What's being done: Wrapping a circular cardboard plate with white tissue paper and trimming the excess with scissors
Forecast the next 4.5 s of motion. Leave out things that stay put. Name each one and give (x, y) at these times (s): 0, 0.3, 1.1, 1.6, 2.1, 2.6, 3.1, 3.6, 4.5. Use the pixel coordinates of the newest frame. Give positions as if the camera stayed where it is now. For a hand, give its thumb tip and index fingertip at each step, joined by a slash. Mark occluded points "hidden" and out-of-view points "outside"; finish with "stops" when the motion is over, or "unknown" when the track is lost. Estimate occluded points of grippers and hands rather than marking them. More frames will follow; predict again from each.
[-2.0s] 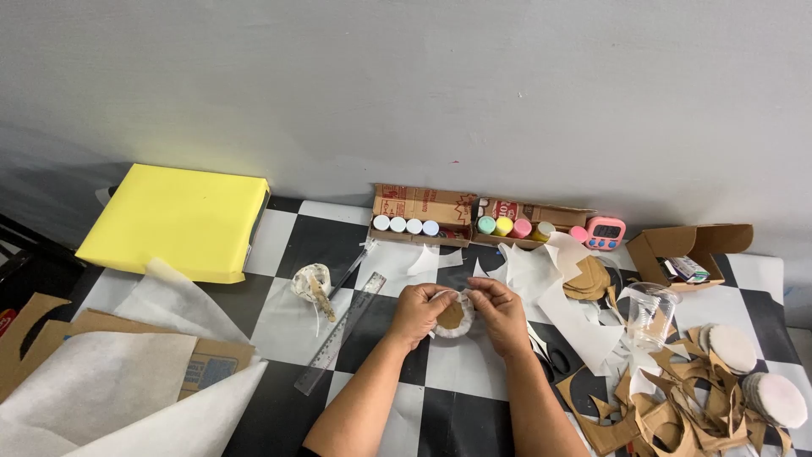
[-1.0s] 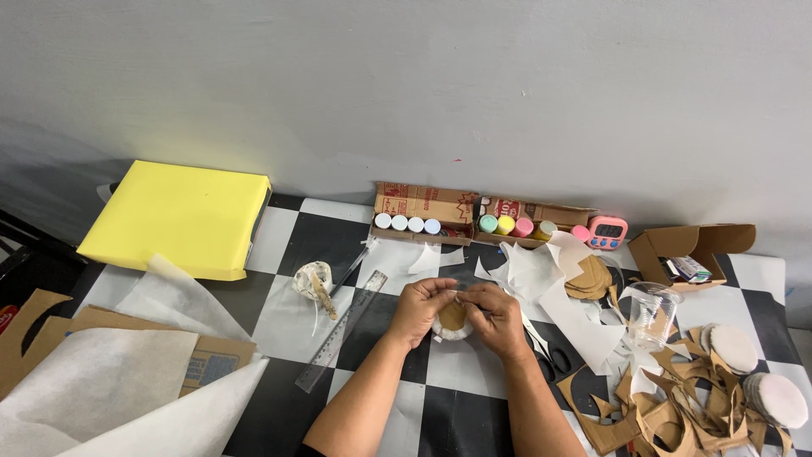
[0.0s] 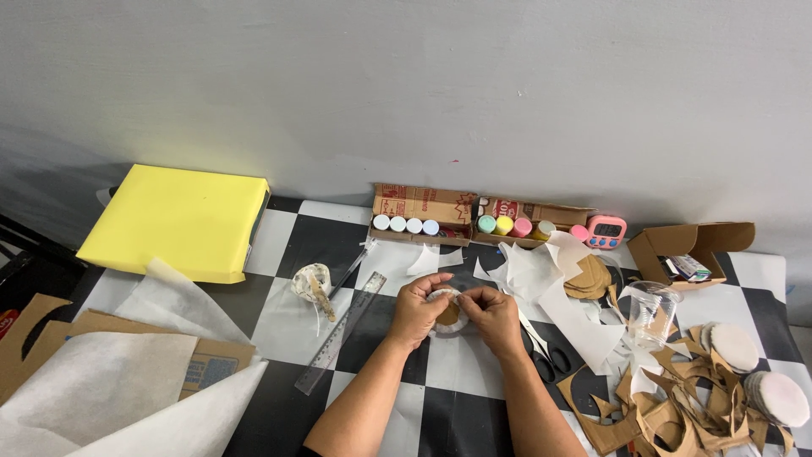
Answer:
cardboard disc wrapped in white tissue: (448, 311) (448, 312) (450, 316) (461, 306) (464, 301) (464, 301) (453, 318) (452, 317) (453, 301)
left hand: (452, 299)/(451, 275) (455, 300)/(454, 276) (452, 305)/(439, 258) (430, 272)/(445, 270) (458, 293)/(450, 306) (462, 294)/(452, 305) (444, 276)/(455, 291) (461, 289)/(460, 291) (446, 283)/(450, 286)
right hand: (458, 300)/(458, 297) (458, 299)/(459, 299) (456, 294)/(453, 300) (472, 284)/(468, 292) (476, 279)/(472, 288) (480, 280)/(476, 287) (457, 295)/(457, 301) (458, 293)/(456, 300) (472, 288)/(464, 281)

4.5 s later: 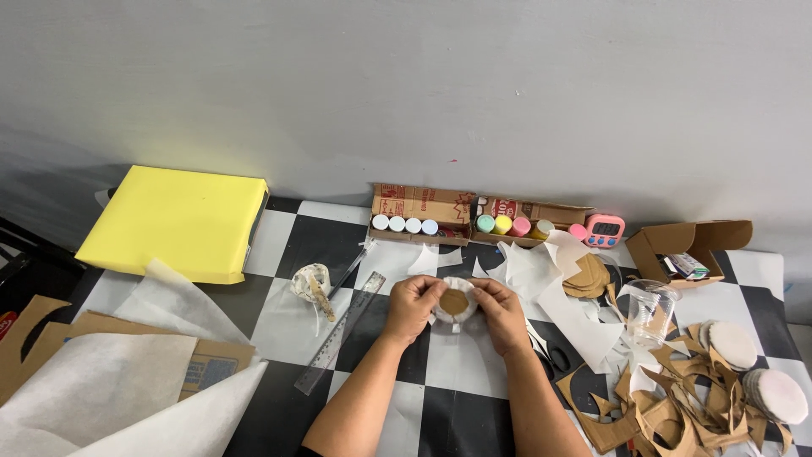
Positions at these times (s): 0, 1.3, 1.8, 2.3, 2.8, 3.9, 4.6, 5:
left hand: (445, 283)/(449, 286) (442, 279)/(448, 289) (445, 278)/(447, 293) (451, 283)/(433, 308) (429, 270)/(441, 290) (448, 287)/(452, 287) (447, 280)/(454, 280) (434, 274)/(446, 275)

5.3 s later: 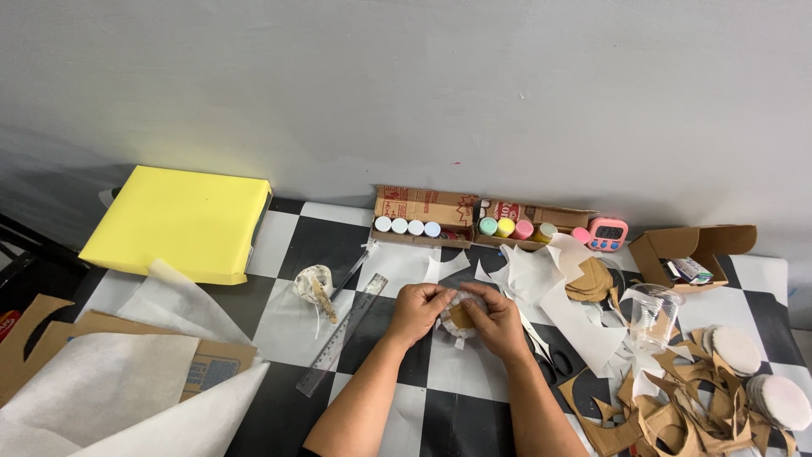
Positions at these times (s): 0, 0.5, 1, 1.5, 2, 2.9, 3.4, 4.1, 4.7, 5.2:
left hand: (454, 291)/(455, 297) (456, 293)/(457, 296) (454, 292)/(458, 287) (459, 303)/(461, 283) (449, 288)/(457, 279) (457, 302)/(456, 279) (456, 301)/(461, 286) (460, 299)/(462, 284) (465, 302)/(467, 294) (461, 292)/(457, 316)
right hand: (465, 304)/(461, 287) (466, 307)/(461, 288) (467, 306)/(474, 290) (465, 304)/(471, 293) (469, 299)/(478, 289) (464, 303)/(474, 293) (465, 302)/(469, 301) (473, 298)/(480, 294) (471, 299)/(480, 297) (465, 301)/(479, 301)

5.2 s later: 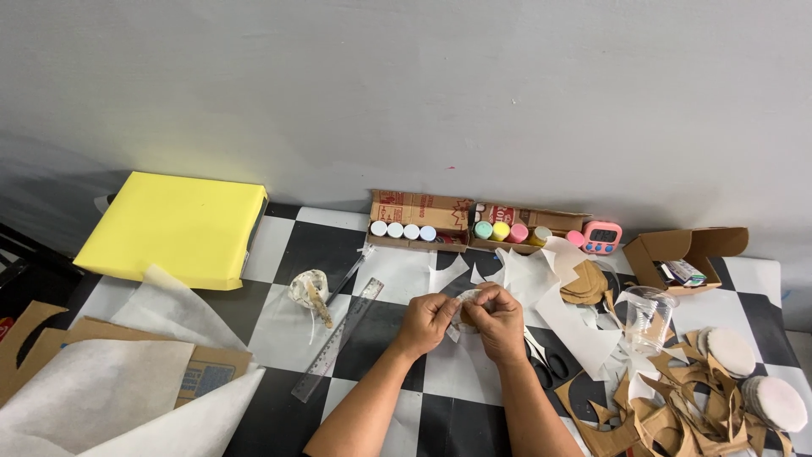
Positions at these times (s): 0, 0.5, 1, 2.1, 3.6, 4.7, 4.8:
cardboard disc wrapped in white tissue: (467, 312) (457, 318) (434, 288) (442, 295) (437, 290) stops
left hand: (457, 296)/(453, 320) (449, 290)/(437, 319) (411, 275)/(415, 302) (422, 280)/(418, 306) (412, 281)/(415, 310) stops
right hand: (462, 304)/(476, 305) (454, 308)/(457, 294) (454, 309)/(450, 302) (453, 306)/(456, 308) (435, 306)/(439, 317) (430, 312)/(433, 320) (430, 311)/(433, 319)

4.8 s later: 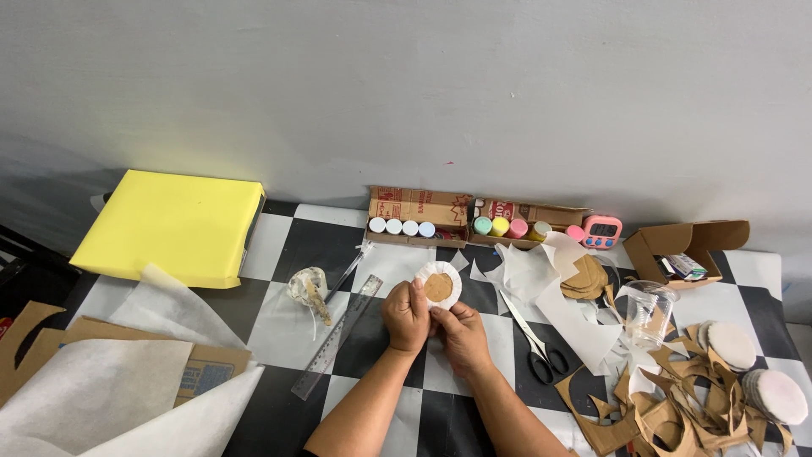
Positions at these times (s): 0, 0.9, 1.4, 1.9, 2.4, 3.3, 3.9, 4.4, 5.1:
left hand: (414, 279)/(417, 305) (411, 276)/(417, 304) (414, 277)/(418, 306) (418, 279)/(422, 307) (401, 271)/(409, 297) (405, 276)/(410, 300) (420, 275)/(420, 295) (430, 274)/(429, 290) (428, 276)/(437, 290)
right hand: (430, 307)/(433, 315) (430, 309)/(433, 314) (439, 305)/(435, 315) (442, 304)/(440, 314) (449, 305)/(457, 307) (435, 308)/(430, 311) (440, 307)/(440, 307) (444, 305)/(440, 310) (455, 300)/(451, 304)

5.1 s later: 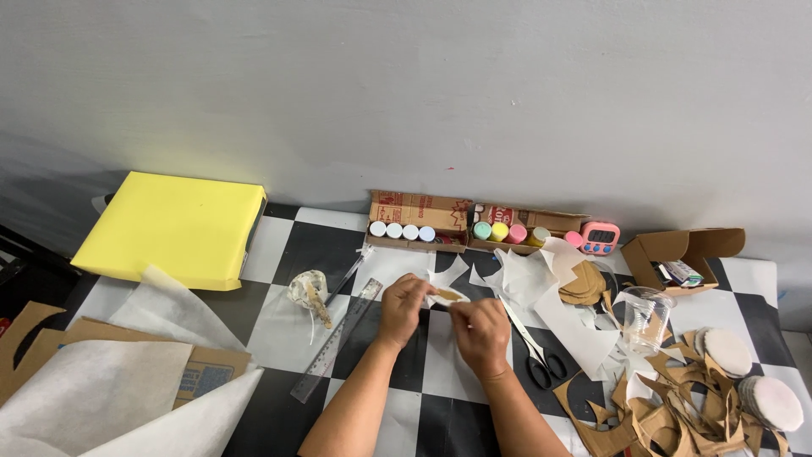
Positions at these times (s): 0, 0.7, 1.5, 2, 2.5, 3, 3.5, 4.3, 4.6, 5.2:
cardboard disc wrapped in white tissue: (445, 294) (459, 286) (455, 302) (454, 316) (455, 338) (456, 334) (453, 318) (457, 346) (460, 343) (471, 343)
left hand: (429, 280)/(437, 293) (446, 289)/(447, 296) (447, 297)/(452, 294) (447, 301)/(449, 297) (444, 323)/(442, 317) (444, 318)/(444, 316) (441, 324)/(443, 324) (459, 369)/(447, 357) (464, 364)/(451, 356) (468, 362)/(458, 348)
right hand: (455, 303)/(451, 307) (468, 303)/(467, 306) (468, 298)/(469, 295) (464, 306)/(470, 293) (465, 323)/(464, 323) (463, 318)/(461, 318) (467, 324)/(463, 328) (482, 376)/(462, 368) (483, 366)/(464, 361) (674, 311)/(678, 300)

